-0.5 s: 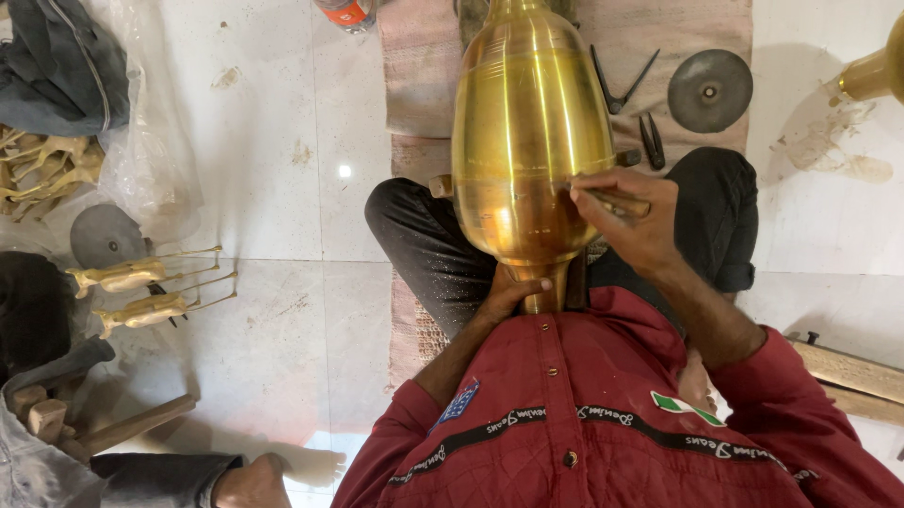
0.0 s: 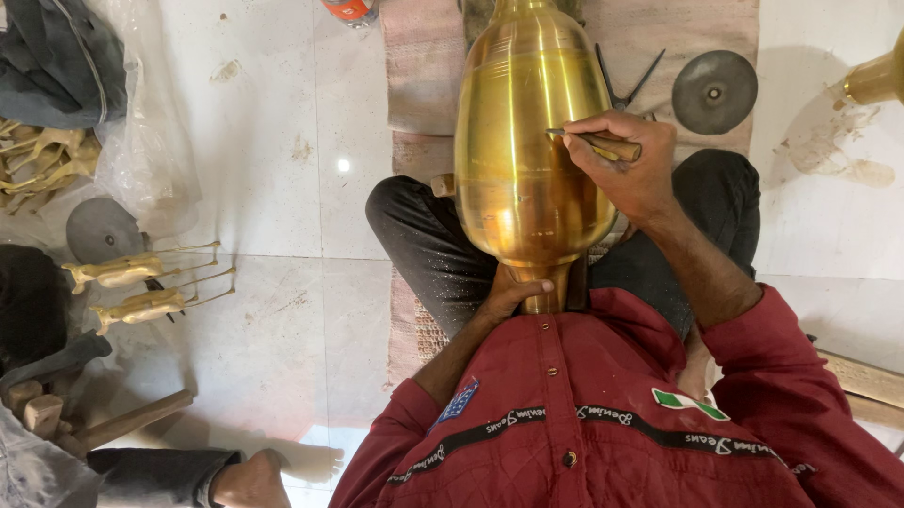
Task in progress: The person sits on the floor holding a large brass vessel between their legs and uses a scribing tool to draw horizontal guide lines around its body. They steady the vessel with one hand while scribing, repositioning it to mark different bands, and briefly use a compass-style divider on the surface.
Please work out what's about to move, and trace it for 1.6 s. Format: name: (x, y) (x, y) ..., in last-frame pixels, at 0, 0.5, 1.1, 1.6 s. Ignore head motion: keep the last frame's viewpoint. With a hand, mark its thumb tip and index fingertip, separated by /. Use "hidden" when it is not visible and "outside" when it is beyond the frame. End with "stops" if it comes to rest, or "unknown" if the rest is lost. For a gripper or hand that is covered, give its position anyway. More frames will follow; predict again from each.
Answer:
metal scribing tool: (596, 143) (596, 166) (598, 202) (599, 222)
right hand: (569, 140)/(567, 128) (570, 164)/(566, 150) (572, 198)/(570, 182) (574, 219)/(572, 204)

